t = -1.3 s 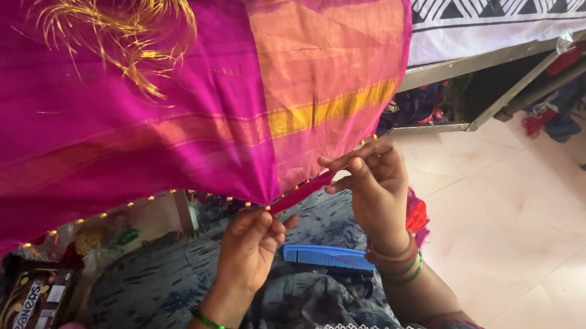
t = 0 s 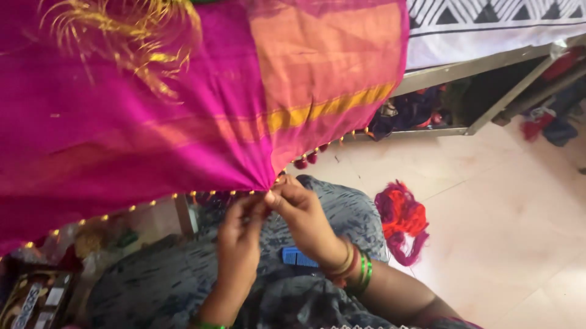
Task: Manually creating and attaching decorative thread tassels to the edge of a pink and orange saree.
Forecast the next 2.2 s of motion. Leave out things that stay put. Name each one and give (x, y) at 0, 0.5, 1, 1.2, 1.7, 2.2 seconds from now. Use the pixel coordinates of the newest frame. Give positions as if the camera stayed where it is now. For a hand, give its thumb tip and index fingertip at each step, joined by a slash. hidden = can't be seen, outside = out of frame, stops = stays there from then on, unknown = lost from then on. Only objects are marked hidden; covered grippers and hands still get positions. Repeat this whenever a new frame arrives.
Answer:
blue plastic comb: (316, 257) (316, 257) (316, 257) (316, 257) (325, 255) (314, 214)
magenta thread tassel: hidden (266, 196) (270, 214) (269, 215) (265, 209) (260, 203)
pink and orange saree: (218, 105) (216, 103) (218, 104) (220, 106) (211, 103) (196, 104)
left hand: (259, 208)/(263, 198) (267, 202)/(271, 200) (268, 197)/(270, 187) (273, 199)/(281, 194) (252, 199)/(260, 194) (259, 190)/(270, 191)
right hand: (269, 198)/(265, 208) (271, 200)/(276, 189) (272, 204)/(262, 201) (275, 208)/(262, 205) (311, 264)/(311, 242) (315, 227)/(292, 215)

